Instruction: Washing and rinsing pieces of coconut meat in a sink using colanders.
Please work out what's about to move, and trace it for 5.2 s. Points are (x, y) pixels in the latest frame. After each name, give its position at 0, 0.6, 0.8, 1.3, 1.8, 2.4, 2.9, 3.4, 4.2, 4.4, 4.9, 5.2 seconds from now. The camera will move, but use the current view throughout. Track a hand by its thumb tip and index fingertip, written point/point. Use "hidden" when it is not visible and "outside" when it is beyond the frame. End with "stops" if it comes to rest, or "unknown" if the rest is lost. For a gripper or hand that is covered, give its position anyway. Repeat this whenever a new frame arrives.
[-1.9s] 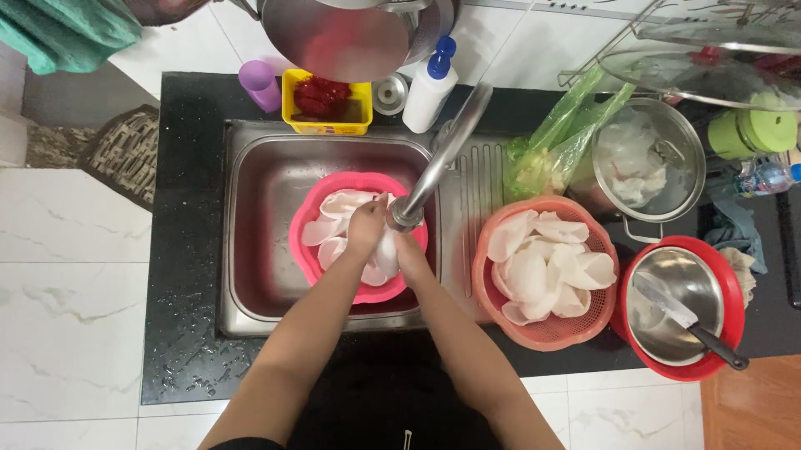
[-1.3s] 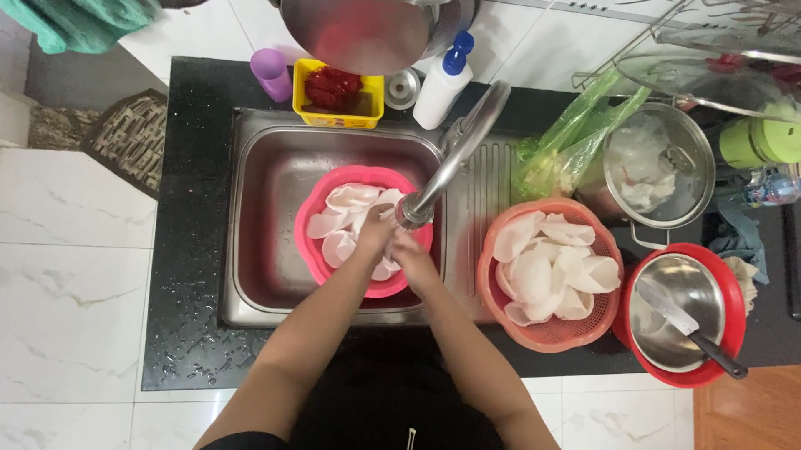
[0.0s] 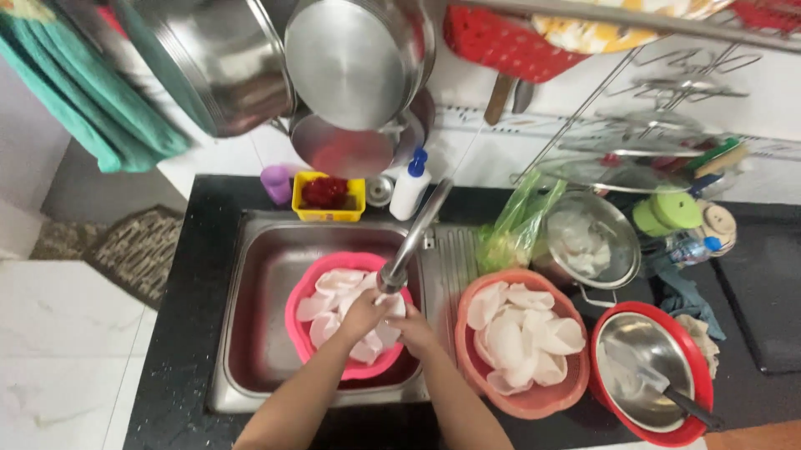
oval white coconut piece: (392, 310) (388, 304) (397, 294) (379, 318) (389, 308) (503, 345) (484, 355) stops
long white coconut piece: hidden hidden hidden hidden hidden (322, 324) (366, 312) (370, 321) (373, 307) (377, 315) (517, 332) (546, 343)
left hand: (392, 301)/(389, 295) (376, 288)/(382, 279) (395, 297)/(392, 284) (381, 308)/(377, 303) (346, 331)/(345, 327) (327, 318)/(321, 320) (385, 309)/(381, 300) (382, 324)/(385, 319) (380, 308)/(384, 296) (370, 315)/(368, 313) (351, 345)/(351, 338) (345, 328)/(351, 334)
right hand: (383, 320)/(387, 304) (376, 322)/(379, 322) (384, 300)/(380, 320) (379, 305)/(380, 293) (392, 313)/(391, 307) (507, 346)/(537, 343) (437, 350)/(463, 331) (372, 290)/(375, 284) (374, 301)/(378, 304) (392, 308)/(393, 313) (522, 332)/(501, 324) (418, 325)/(416, 327)

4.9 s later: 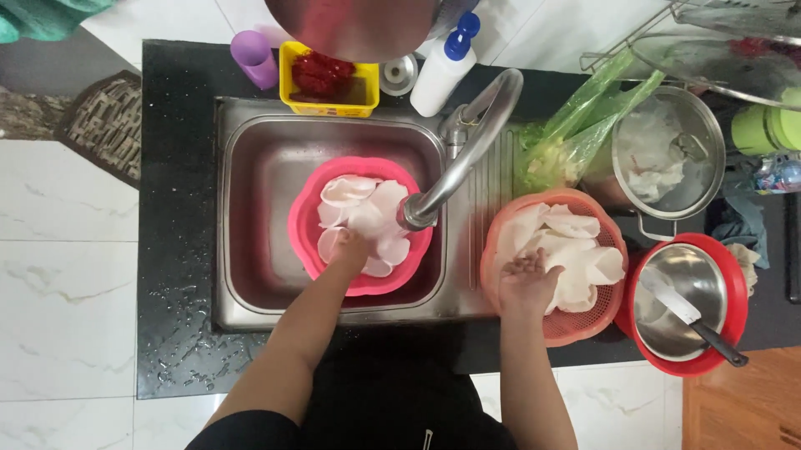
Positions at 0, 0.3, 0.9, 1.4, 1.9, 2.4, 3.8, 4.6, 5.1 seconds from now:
long white coconut piece: (548, 256) (580, 271) (580, 271) (580, 271) (580, 271) (580, 271) (580, 271) (580, 271) hidden
curved white coconut piece: hidden hidden (355, 249) (366, 250) (395, 241) (400, 250) (406, 236) (460, 229) (573, 257)
left hand: (363, 252)/(363, 243) (357, 239)/(363, 244) (378, 257)/(378, 241) (370, 231)/(376, 224) (400, 229)/(398, 229) (395, 231)/(393, 226) (398, 247)/(391, 239) (400, 235)/(398, 234) (370, 252)/(374, 244)
right hand: (559, 264)/(537, 254) (439, 243)/(436, 243) (406, 278)/(408, 279) (393, 263)/(397, 255) (410, 237)/(405, 217) (394, 229)/(397, 215) (403, 216)/(410, 212) (463, 235)/(463, 216) (541, 261)/(570, 244)

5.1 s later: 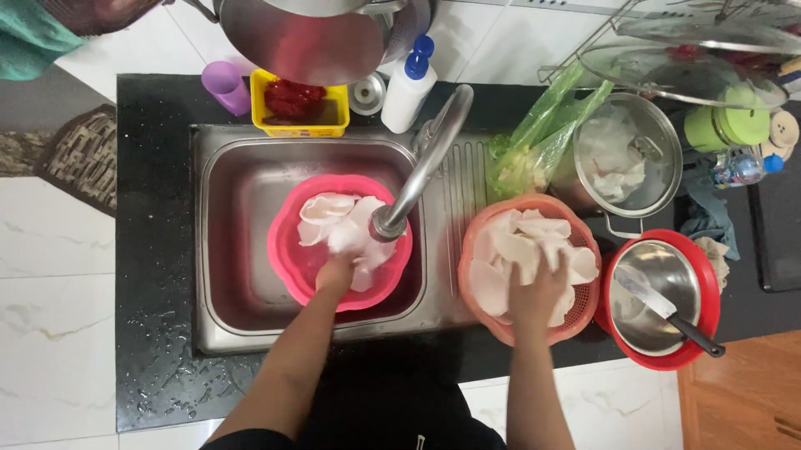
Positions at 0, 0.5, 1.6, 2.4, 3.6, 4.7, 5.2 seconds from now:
white coconut piece: (354, 254) (374, 241) (374, 250) (520, 276) (521, 291) stops
rounded white coconut piece: hidden hidden hidden (351, 219) (380, 237) (388, 245) (384, 228)
left hand: (352, 267)/(356, 259) (366, 232)/(367, 221) (366, 263)/(371, 260) (358, 253)/(370, 226) (357, 219)/(359, 216) (385, 246)/(377, 229) (350, 234)/(343, 229)
right hand: (516, 264)/(541, 245) (371, 246)/(372, 247) (366, 224)/(377, 208) (510, 271)/(525, 254) (386, 221)/(383, 224) (392, 239)/(398, 233) (403, 239)/(407, 212)

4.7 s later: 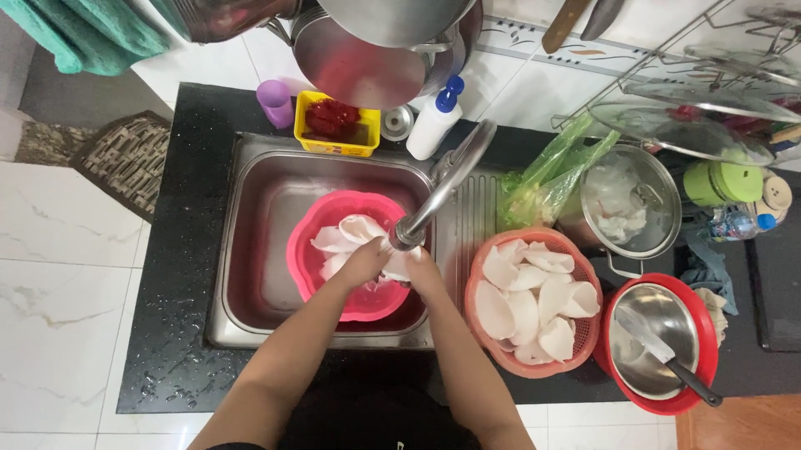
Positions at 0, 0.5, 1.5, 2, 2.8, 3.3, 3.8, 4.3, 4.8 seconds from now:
rounded white coconut piece: (398, 260) (395, 243) (521, 301) (523, 312) stops
broad white coconut piece: hidden hidden hidden (368, 271) (386, 262) (380, 265) (381, 253) (390, 260) (379, 257)
left hand: (397, 257)/(390, 243) (361, 247)/(355, 242) (361, 258)/(368, 241) (380, 272)/(372, 262) (390, 253)/(390, 241) (375, 220)/(380, 228) (378, 243)/(368, 234) (390, 242)/(382, 237) (374, 245)/(371, 238)
right hand: (403, 253)/(409, 248) (414, 254)/(420, 229) (505, 295)/(534, 282) (397, 271)/(400, 267) (398, 254)/(407, 247) (381, 242)/(377, 241) (373, 273)/(371, 268) (391, 267)/(398, 256) (390, 254)/(394, 260)

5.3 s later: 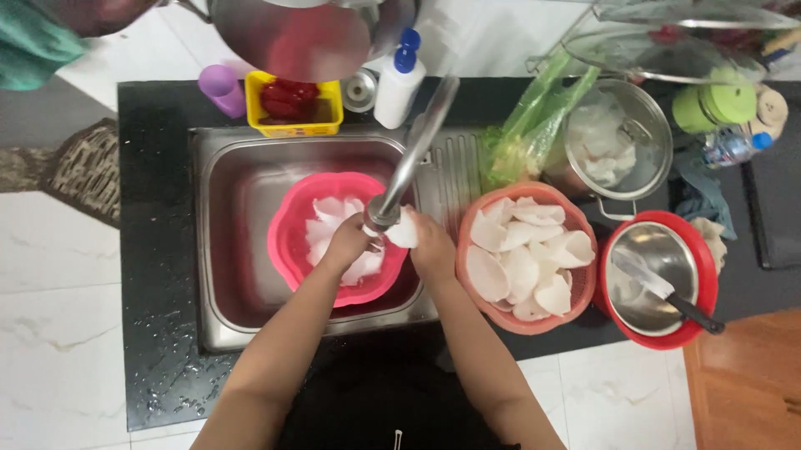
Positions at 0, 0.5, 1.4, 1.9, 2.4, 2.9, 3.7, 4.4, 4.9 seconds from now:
broad white coconut piece: (402, 230) (541, 219) (528, 214) stops
narrow white coconut piece: hidden (345, 252) (369, 237) (373, 247) (361, 232) (439, 216) (542, 293) (530, 315) (530, 315)
curled white coconut piece: hidden hidden hidden hidden hidden hidden (366, 246) (363, 235) (373, 228)
left hand: (377, 225)/(376, 221) (349, 252)/(345, 246) (360, 229)/(360, 226) (370, 215)/(377, 209) (370, 240)/(367, 232) (360, 254)/(359, 251) (376, 254)/(362, 242) (344, 218)/(348, 221) (372, 241)/(374, 206)
right hand: (417, 228)/(407, 208) (544, 236)/(567, 228) (365, 246)/(366, 222) (370, 236)/(372, 240) (365, 235)/(368, 222) (438, 200)/(450, 201) (517, 243)/(558, 243) (378, 210)/(375, 209) (372, 238)/(376, 232)

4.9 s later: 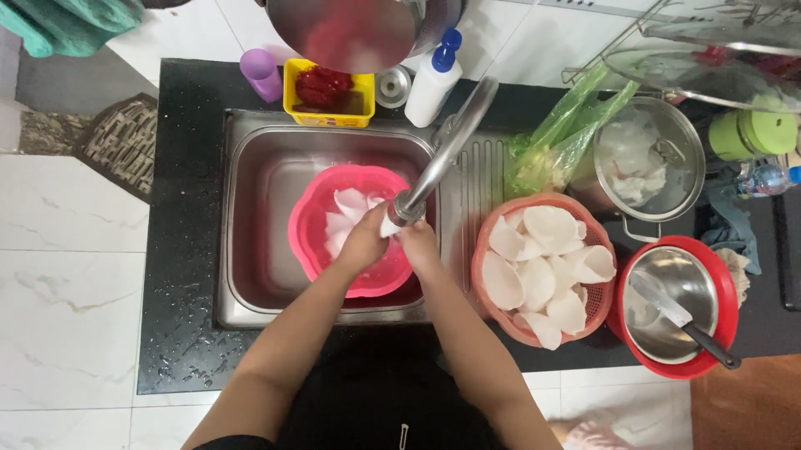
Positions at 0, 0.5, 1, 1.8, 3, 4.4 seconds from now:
curled white coconut piece: (392, 224) (384, 246) (384, 235) (580, 268) (574, 251) (574, 251)
small white coconut piece: hidden hidden hidden (340, 227) (392, 241) (384, 235)
left hand: (390, 236)/(395, 202) (397, 226)/(398, 223) (384, 245)/(382, 240) (345, 256)/(352, 230) (386, 223)/(391, 220) (388, 237)/(386, 234)
right hand: (389, 233)/(394, 228) (393, 221)/(397, 214) (397, 225)/(395, 227) (562, 269)/(596, 261) (389, 237)/(393, 230) (396, 231)/(398, 239)

